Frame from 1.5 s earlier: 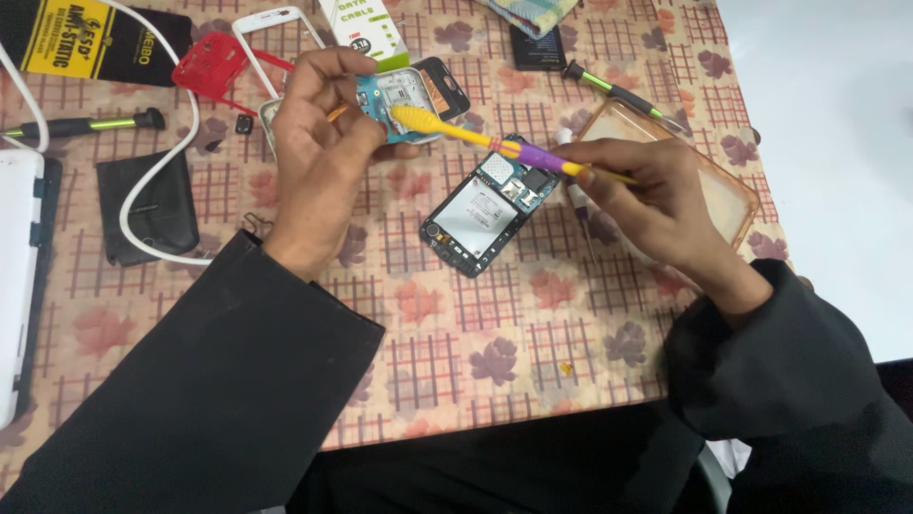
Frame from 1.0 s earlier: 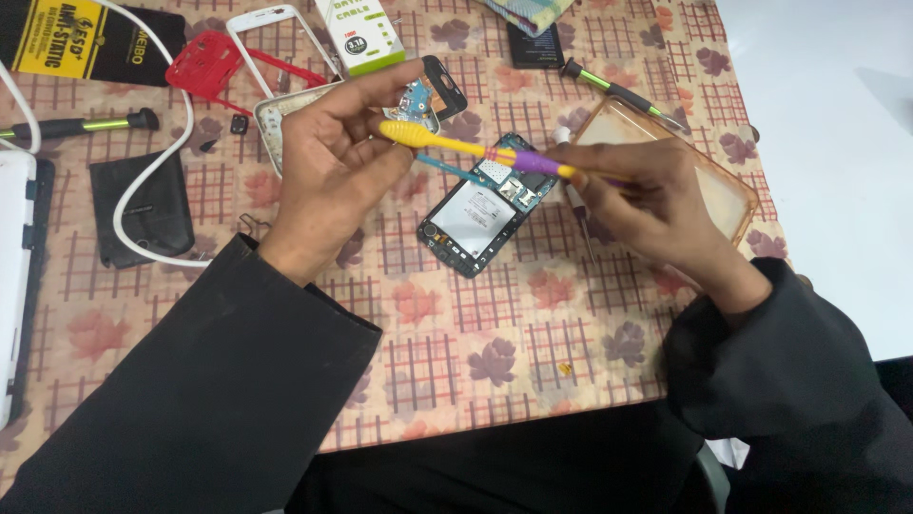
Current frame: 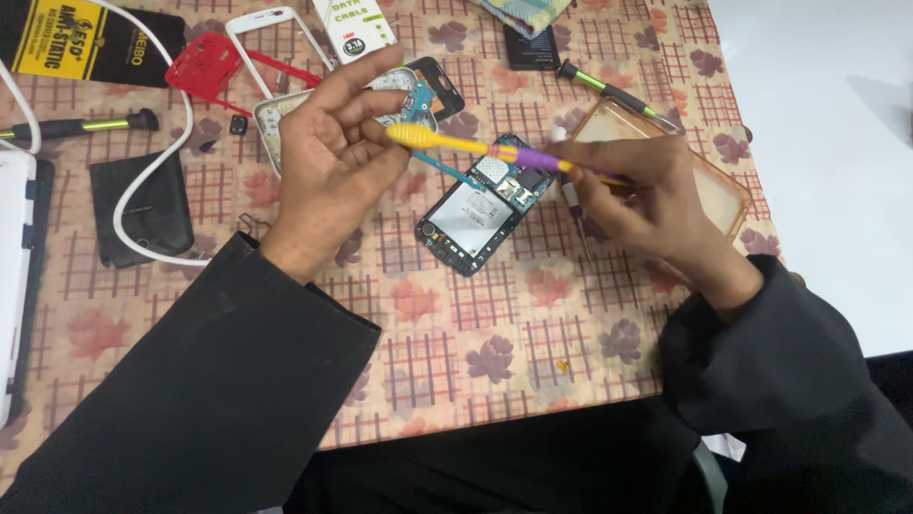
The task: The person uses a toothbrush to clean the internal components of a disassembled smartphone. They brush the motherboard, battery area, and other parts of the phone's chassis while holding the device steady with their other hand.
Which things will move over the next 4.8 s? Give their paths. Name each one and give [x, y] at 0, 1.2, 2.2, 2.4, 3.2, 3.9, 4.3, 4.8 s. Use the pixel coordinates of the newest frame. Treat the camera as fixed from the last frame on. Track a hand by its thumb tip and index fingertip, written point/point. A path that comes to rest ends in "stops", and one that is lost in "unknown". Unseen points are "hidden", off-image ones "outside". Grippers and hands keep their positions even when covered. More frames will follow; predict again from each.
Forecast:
yellow and purple toothbrush: [511, 154] [506, 136] [508, 142] [513, 135] [507, 136] [511, 149] [522, 128] [513, 140]
blue circuit board with long narrow arm: [411, 114] [383, 109] [383, 108] [384, 103] [381, 89] [392, 95] [393, 104] [386, 100]
left hand: [400, 151]/[397, 52] [390, 120]/[312, 18] [389, 115]/[329, 29] [392, 113]/[331, 28] [387, 109]/[364, 48] [391, 123]/[385, 53] [399, 120]/[380, 58] [399, 124]/[379, 53]

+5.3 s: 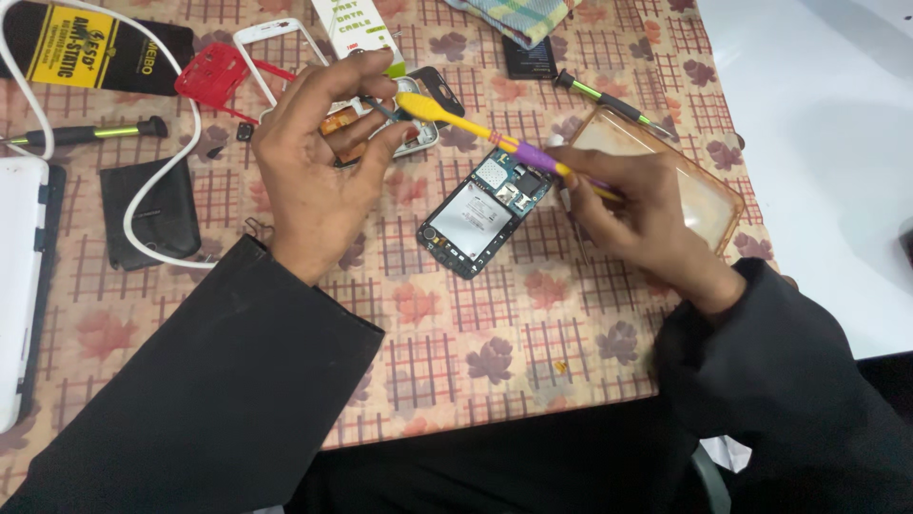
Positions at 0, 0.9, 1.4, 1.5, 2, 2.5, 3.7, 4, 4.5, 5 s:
yellow and purple toothbrush: [515, 147] [531, 118] [508, 156] [511, 145] [558, 90] [582, 136] [582, 173] [592, 182] [599, 215] [593, 240]
blue circuit board with long narrow arm: [387, 110] [385, 97] [386, 100] [386, 101] [389, 102] [408, 268] [345, 220] stops
black phone chassis: [484, 211] [484, 211] [484, 211] [484, 211] [484, 211] [484, 211] [452, 244] [446, 225] [456, 256] [455, 258]
blue motherboard with silver shields: [512, 180] [512, 180] [512, 180] [512, 180] [512, 180] [512, 180] [487, 241] [485, 242] [481, 283] [480, 284]
left hand: [406, 127]/[386, 68] [387, 113]/[362, 52] [384, 116]/[357, 86] [382, 111]/[349, 83] [372, 93]/[348, 83] [460, 201]/[455, 166] [473, 284]/[498, 175] [454, 269]/[492, 192] [449, 313]/[501, 217] [452, 317]/[513, 222]
right hand: [571, 176]/[545, 155] [586, 162]/[562, 144] [553, 189]/[540, 184] [557, 187]/[544, 190] [594, 140]/[575, 145] [648, 146]/[625, 140] [624, 167]/[612, 152] [633, 173]/[622, 159] [638, 205]/[615, 191] [632, 223]/[608, 215]

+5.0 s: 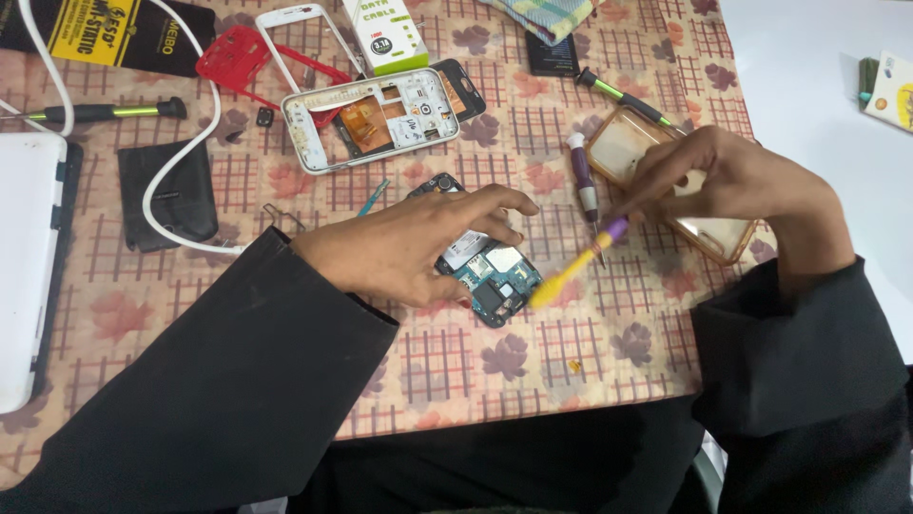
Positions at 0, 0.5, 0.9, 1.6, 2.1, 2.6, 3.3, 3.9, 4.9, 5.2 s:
yellow and purple toothbrush: [608, 236] [591, 213] [605, 229] [598, 205] [606, 161] [593, 153] [591, 151] [597, 194] [587, 188] [584, 206]
black phone chassis: [472, 250] [471, 252] [471, 251] [471, 251] [478, 253] [491, 245] [493, 246] [484, 260] stops
blue motherboard with silver shields: [496, 277] [496, 277] [495, 277] [497, 275] [504, 275] [531, 257] [508, 238] [502, 259] stops
left hand: [465, 309]/[530, 215] [464, 311]/[530, 215] [468, 315]/[529, 205] [467, 315]/[526, 213] [482, 311]/[540, 173] [508, 307]/[525, 248] [511, 285]/[507, 201] [475, 296]/[509, 200] [476, 296]/[510, 200] [483, 297]/[517, 199]
right hand: [648, 220]/[624, 211] [638, 199]/[618, 192] [641, 218]/[619, 204] [644, 196]/[623, 182] [644, 160]/[630, 145] [635, 153]/[621, 137] [632, 157]/[615, 138] [648, 186]/[625, 176] [631, 187]/[615, 180] [638, 200]/[619, 190]

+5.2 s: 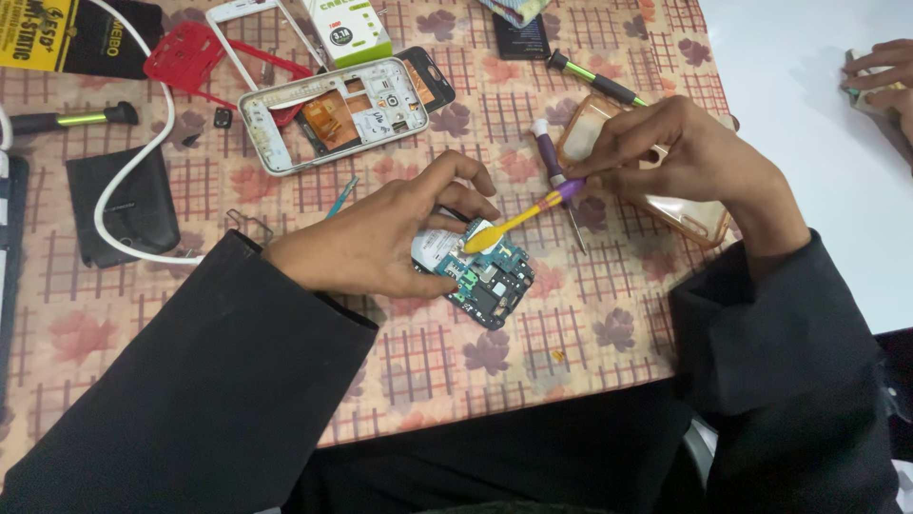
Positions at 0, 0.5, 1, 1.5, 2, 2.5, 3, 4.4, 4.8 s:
yellow and purple toothbrush: [559, 194] [565, 173] [553, 204] [548, 207] [558, 226] [549, 220] [567, 203] [607, 185] [615, 163]
blue motherboard with silver shields: [478, 256] [486, 252] [487, 251] [483, 250] [484, 256] [488, 260] [500, 266] [494, 264] [471, 232]
left hand: [458, 292]/[488, 191] [469, 291]/[485, 189] [467, 293]/[489, 187] [471, 297]/[493, 192] [453, 286]/[496, 199] [455, 300]/[499, 196] [473, 312]/[504, 187] [475, 307]/[491, 183] [476, 223]/[486, 218]
right hand: [613, 186]/[593, 177] [609, 162]/[593, 151] [600, 191]/[579, 187] [601, 199]/[567, 191] [606, 209]/[579, 204] [597, 214]/[565, 200] [619, 194]/[596, 179] [650, 174]/[629, 159] [652, 158]/[632, 141]

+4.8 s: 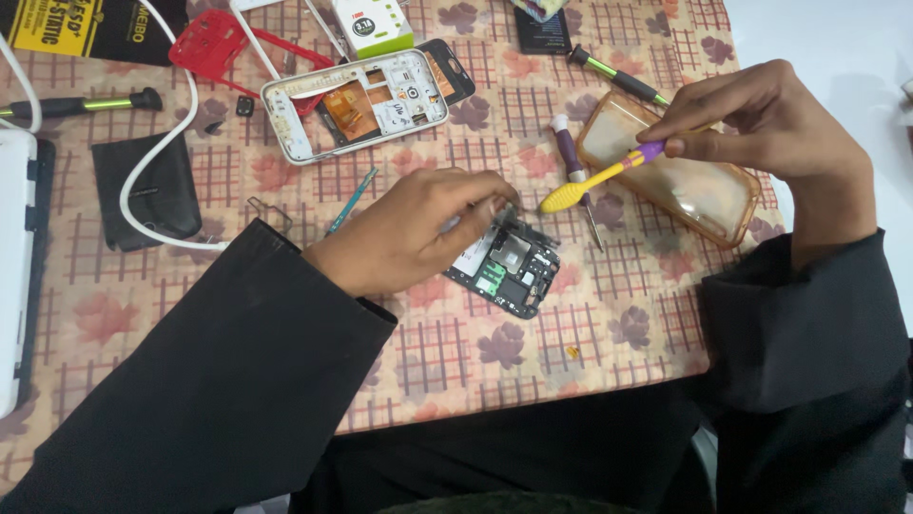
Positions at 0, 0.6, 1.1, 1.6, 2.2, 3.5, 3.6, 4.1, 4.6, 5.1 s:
yellow and purple toothbrush: [639, 156] [609, 185] [592, 195] [592, 173] [578, 202] [573, 170] [577, 175] [564, 182] [569, 167] [570, 162]
blue motherboard with silver shields: [492, 223] [482, 268] [482, 269] [484, 270] [487, 270] [482, 206] [482, 208] [487, 219] stops
left hand: [497, 214]/[507, 208] [476, 305]/[518, 219] [466, 315]/[512, 225] [464, 313]/[505, 219] [475, 311]/[505, 224] [490, 253]/[470, 172] [482, 254]/[472, 174] [471, 265]/[472, 178] [477, 265]/[463, 180] [483, 262]/[457, 181]
right hand: [678, 152]/[658, 133] [661, 176]/[636, 161] [636, 185]/[613, 166] [633, 165]/[614, 151] [621, 195]/[596, 185] [620, 169]/[605, 161] [623, 175]/[603, 159] [613, 181]/[607, 176] [612, 176]/[605, 167] [618, 168]/[609, 158]

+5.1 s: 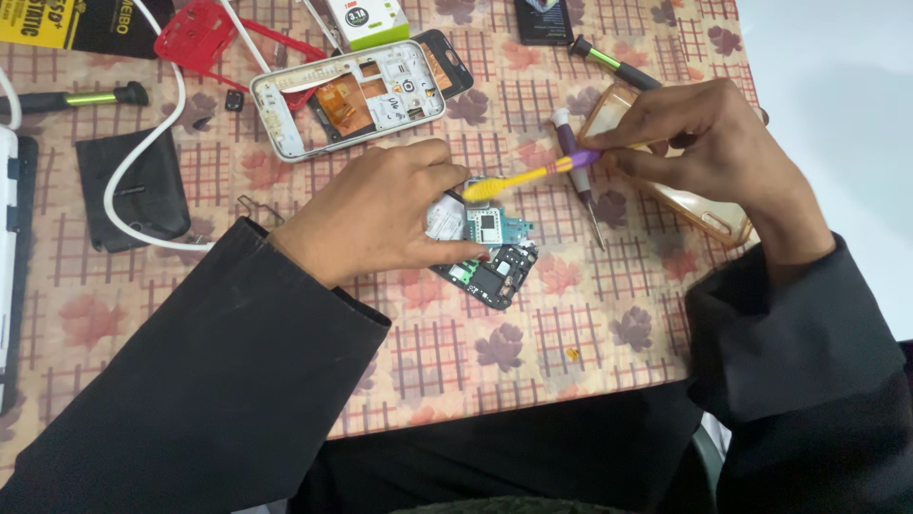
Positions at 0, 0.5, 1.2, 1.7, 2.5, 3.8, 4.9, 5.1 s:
yellow and purple toothbrush: [569, 161] [568, 169] [581, 176] [586, 186] [594, 154] [537, 269] [534, 231] [644, 196]
black phone chassis: [465, 244] [465, 244] [465, 244] [465, 244] [465, 244] [445, 244] [434, 137] [427, 143]
blue motherboard with silver shields: [491, 217] [492, 214] [486, 229] [487, 229] [485, 227] [542, 237] [510, 257] [510, 256]
left hand: [481, 262]/[455, 180] [487, 265]/[448, 184] [463, 265]/[463, 185] [463, 265]/[475, 186] [469, 265]/[466, 182] [538, 307]/[518, 195] [462, 208]/[477, 178] [506, 295]/[513, 203]
right hand: [617, 167]/[609, 157] [617, 172]/[610, 163] [632, 173]/[608, 152] [634, 182]/[609, 172] [644, 149]/[629, 136] [564, 302]/[539, 194] [572, 223]/[547, 196] [677, 177]/[652, 157]

